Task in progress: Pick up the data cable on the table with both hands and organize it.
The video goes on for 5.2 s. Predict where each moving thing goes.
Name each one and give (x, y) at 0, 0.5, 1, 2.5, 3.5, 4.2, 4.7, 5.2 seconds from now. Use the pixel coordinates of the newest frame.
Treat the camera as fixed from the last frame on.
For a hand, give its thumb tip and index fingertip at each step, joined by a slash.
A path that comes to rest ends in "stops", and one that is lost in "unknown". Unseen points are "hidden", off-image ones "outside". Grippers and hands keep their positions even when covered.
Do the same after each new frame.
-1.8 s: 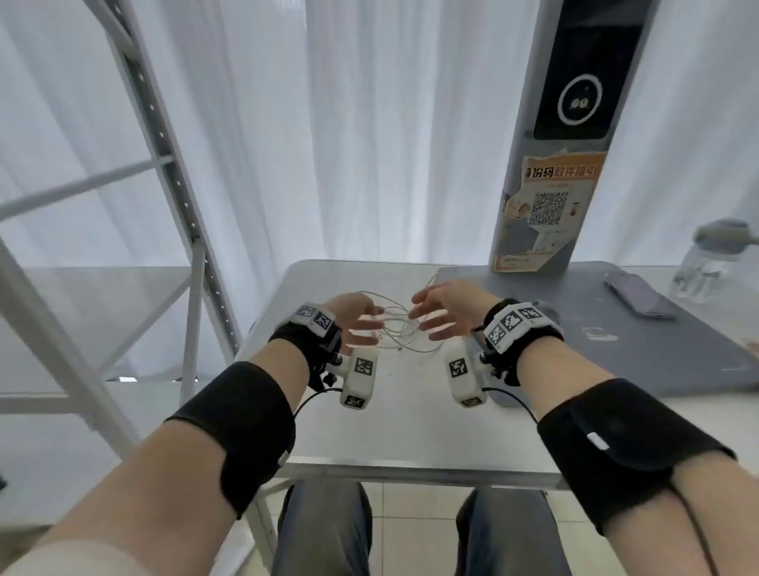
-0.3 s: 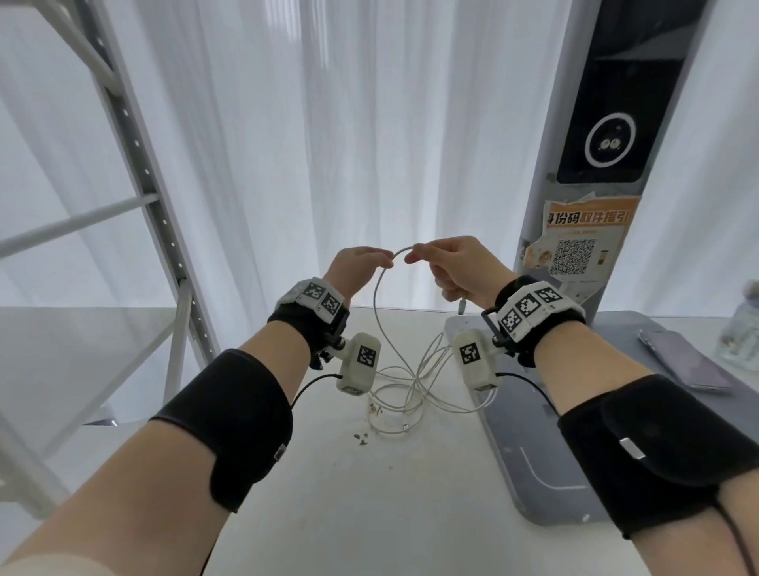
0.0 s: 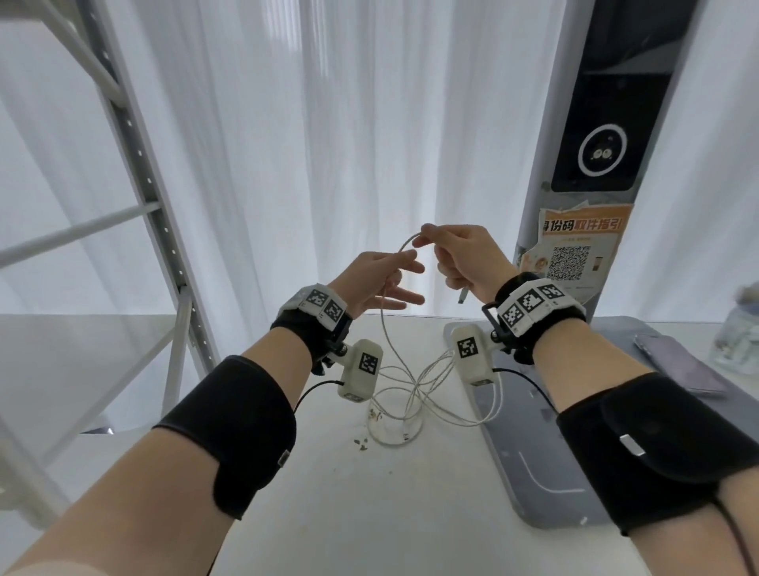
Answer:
white data cable: (415, 378) (405, 396) (406, 397) (424, 389) (428, 404) stops
left hand: (415, 255)/(420, 273) (396, 219)/(416, 234) (378, 225)/(394, 236) (369, 237)/(383, 245) (396, 254)/(392, 279) (400, 263)/(413, 271) (375, 261)/(386, 261) (361, 249)/(376, 246)
right hand: (426, 225)/(418, 246) (430, 242)/(424, 262) (404, 294)/(397, 305) (429, 279)/(418, 292) (426, 257)/(430, 263) (427, 275)/(425, 288) (432, 296)/(430, 313) (437, 294)/(440, 309)

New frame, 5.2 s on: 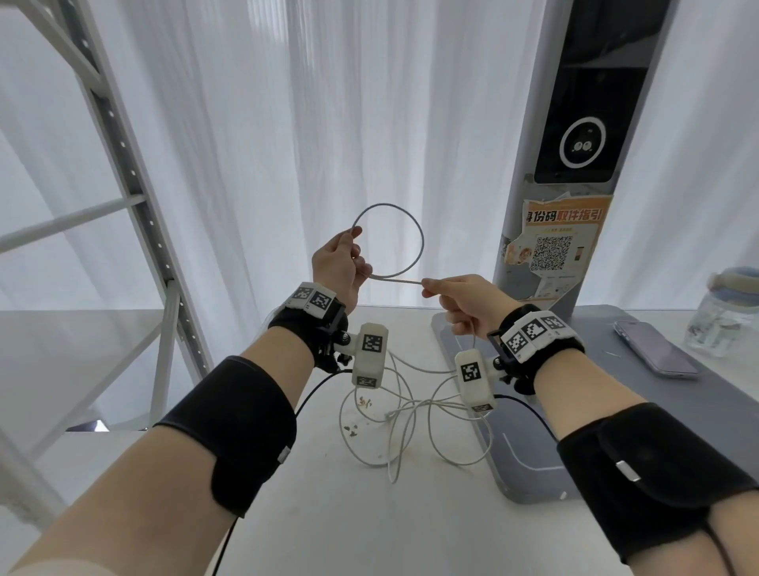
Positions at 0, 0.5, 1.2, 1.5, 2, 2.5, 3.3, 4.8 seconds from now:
left hand: (348, 239)/(363, 236) (369, 254)/(385, 258) (419, 298)/(415, 296) (422, 308)/(414, 306) (418, 300)/(400, 294) (402, 265)/(404, 286) (364, 246)/(371, 265) (413, 286)/(408, 309)
right hand: (424, 282)/(426, 297) (438, 273)/(439, 293) (411, 281)/(418, 302) (409, 290)/(425, 312) (411, 292)/(417, 317) (421, 269)/(418, 289) (437, 305)/(446, 314) (414, 296)/(415, 308)

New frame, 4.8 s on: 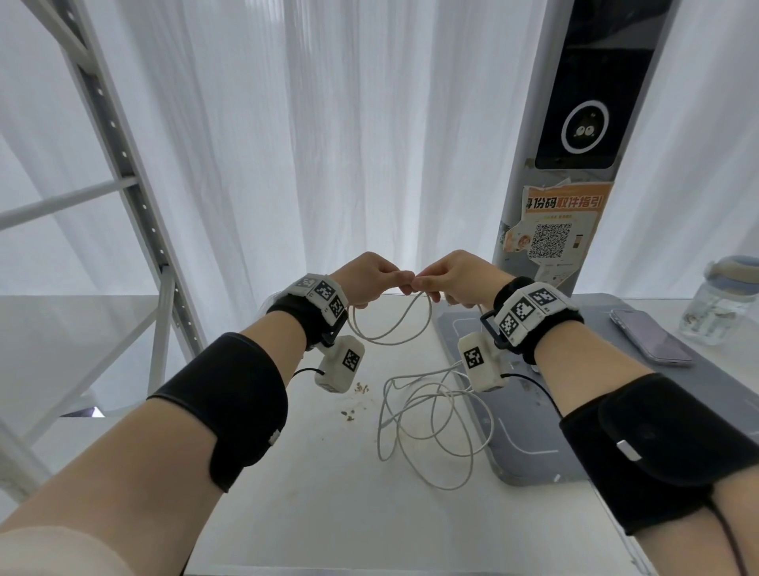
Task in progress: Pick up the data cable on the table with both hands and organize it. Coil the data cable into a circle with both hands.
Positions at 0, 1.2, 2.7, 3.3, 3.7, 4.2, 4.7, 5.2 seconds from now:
left hand: (412, 272)/(406, 294) (419, 258)/(406, 289) (421, 240)/(411, 270) (424, 237)/(405, 264) (409, 224)/(396, 252) (411, 226)/(397, 256) (427, 227)/(407, 259) (413, 226)/(401, 258)
right hand: (412, 281)/(413, 293) (415, 271)/(413, 282) (419, 227)/(430, 265) (425, 232)/(437, 261) (447, 217)/(457, 248) (455, 214)/(464, 242) (427, 227)/(443, 255) (451, 215)/(461, 244)

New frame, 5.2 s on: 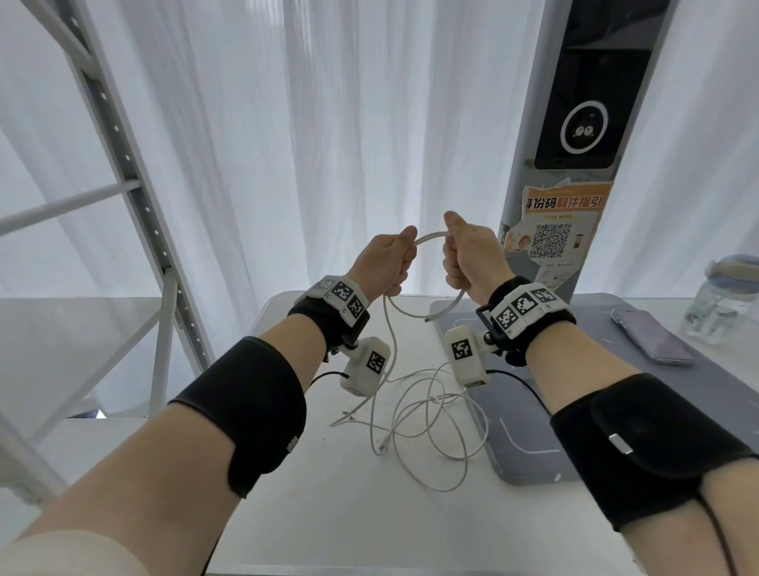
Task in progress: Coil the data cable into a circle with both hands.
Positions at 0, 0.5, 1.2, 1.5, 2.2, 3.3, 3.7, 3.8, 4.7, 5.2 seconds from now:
left hand: (413, 227)/(401, 258) (410, 229)/(399, 257) (413, 230)/(400, 256) (417, 233)/(401, 259) (414, 241)/(410, 269) (412, 232)/(416, 260) (406, 230)/(412, 258) (407, 229)/(412, 257) (415, 232)/(407, 259) (367, 228)/(372, 252)
right hand: (450, 215)/(461, 244) (426, 222)/(438, 254) (447, 221)/(456, 251) (432, 228)/(445, 251) (446, 223)/(463, 238) (450, 223)/(460, 241) (445, 219)/(453, 238) (447, 218)/(454, 238) (431, 227)/(439, 254) (408, 226)/(408, 229)

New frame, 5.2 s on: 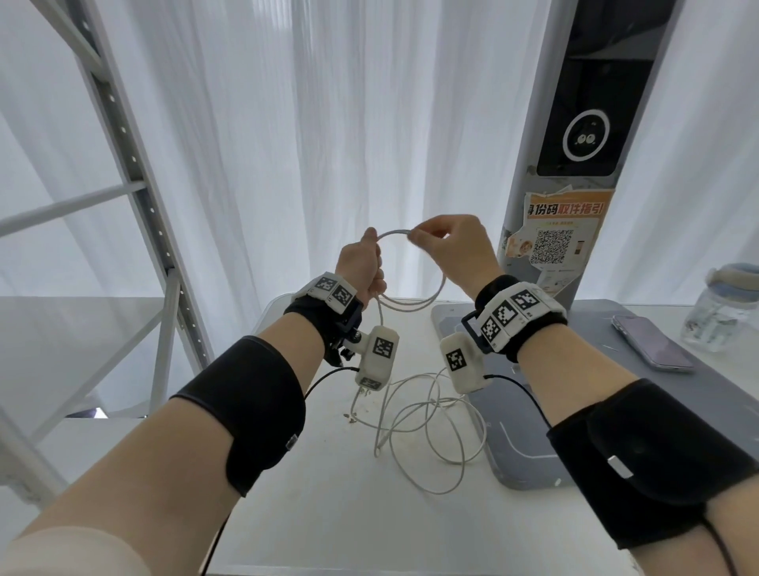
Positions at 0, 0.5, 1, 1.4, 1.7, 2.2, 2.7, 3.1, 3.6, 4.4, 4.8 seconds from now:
white data cable: (409, 374) (409, 356) (415, 349) (416, 345) (425, 345) (416, 351) (422, 358) (423, 343) (423, 340) (423, 335) (423, 349)
left hand: (371, 232)/(375, 255) (358, 235)/(365, 253) (378, 214)/(401, 250) (392, 228)/(394, 256) (376, 227)/(380, 248) (399, 218)/(408, 278) (422, 228)/(424, 280) (426, 249)/(418, 275) (430, 246)/(422, 272) (425, 238)/(416, 264) (434, 254)/(425, 279)
right hand: (411, 230)/(411, 234) (387, 301)/(391, 312) (395, 280)/(402, 297) (396, 268)/(397, 284) (398, 286)/(399, 294) (407, 244)/(407, 251) (415, 260)/(424, 276) (439, 247)/(441, 262) (436, 230)/(447, 277) (450, 227)/(449, 260) (434, 231)/(433, 277)

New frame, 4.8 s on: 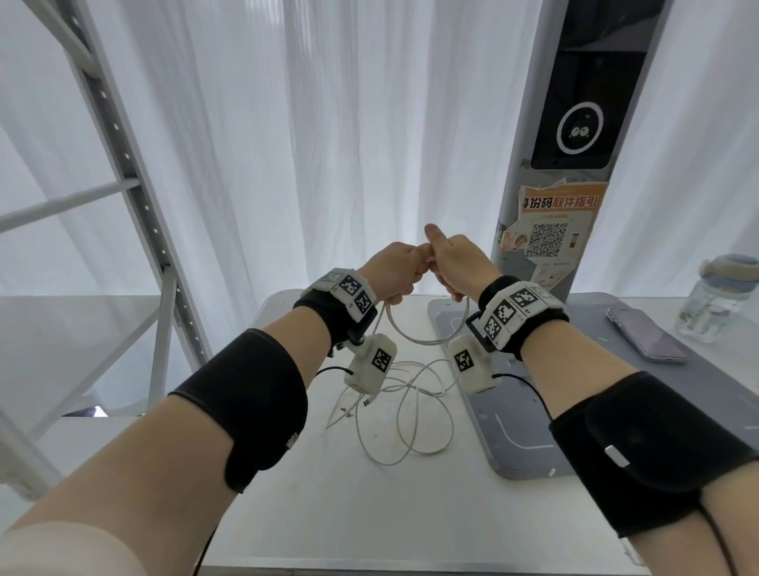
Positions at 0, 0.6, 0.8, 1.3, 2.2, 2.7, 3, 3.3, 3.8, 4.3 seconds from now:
white data cable: (417, 342) (415, 338) (415, 343) (417, 327) (415, 320) (412, 329) (409, 313) (415, 287) (435, 251) (463, 229)
left hand: (427, 247)/(419, 272) (426, 243)/(416, 268) (431, 244)/(421, 270) (421, 234)/(410, 262) (420, 231)/(409, 260) (427, 229)/(422, 264) (412, 211)/(407, 243) (423, 235)/(419, 261) (414, 282)/(413, 281) (367, 260)/(368, 248)
right hand: (428, 224)/(427, 270) (445, 228)/(440, 263) (438, 227)/(433, 266) (464, 229)/(463, 249) (450, 226)/(459, 248) (433, 221)/(433, 258) (450, 220)/(458, 251) (466, 206)/(463, 235) (518, 183)/(507, 210) (565, 194)/(534, 216)

